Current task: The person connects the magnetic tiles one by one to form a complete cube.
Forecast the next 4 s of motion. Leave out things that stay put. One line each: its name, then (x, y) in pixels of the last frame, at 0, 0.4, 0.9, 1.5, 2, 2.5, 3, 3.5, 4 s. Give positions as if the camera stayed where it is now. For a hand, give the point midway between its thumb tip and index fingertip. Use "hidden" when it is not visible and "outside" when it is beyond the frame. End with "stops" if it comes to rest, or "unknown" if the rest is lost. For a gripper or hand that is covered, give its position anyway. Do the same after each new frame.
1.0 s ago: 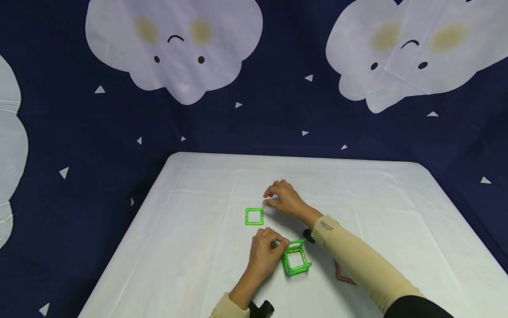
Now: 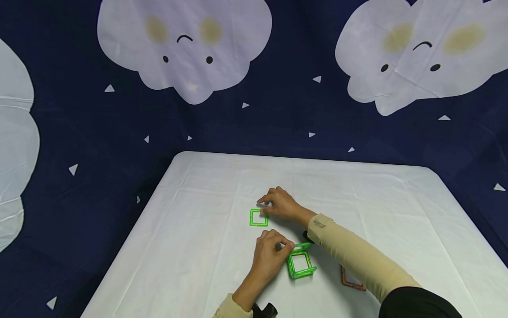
green square magnetic tile: (259, 217) (259, 218) (260, 216) (262, 217) (266, 215) (273, 211) (293, 206) (315, 213) (326, 230)
right hand: (259, 208) (258, 210) (260, 210) (262, 210) (266, 208) (277, 203) (298, 200) (322, 210) (334, 229)

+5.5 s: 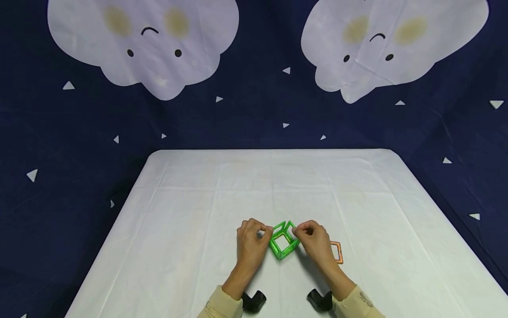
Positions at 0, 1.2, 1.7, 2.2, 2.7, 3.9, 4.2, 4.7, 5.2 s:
orange square magnetic tile: (333, 252) (333, 252) (333, 252) (333, 252) (335, 250) (333, 251) (331, 249) (322, 231) (306, 223)
right hand: (296, 231) (297, 229) (320, 228) (336, 240) (339, 249) (336, 252) (335, 251) (326, 234) (310, 226)

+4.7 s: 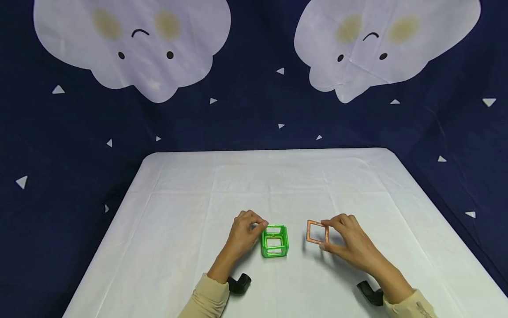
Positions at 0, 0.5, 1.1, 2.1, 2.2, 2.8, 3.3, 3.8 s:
orange square magnetic tile: (317, 233) (301, 225) (280, 225) (272, 236) stops
left hand: (268, 226) (268, 233) (266, 241) (266, 241) (266, 241) stops
right hand: (322, 236) (306, 228) (286, 227) (278, 237) (278, 237) (283, 238) stops

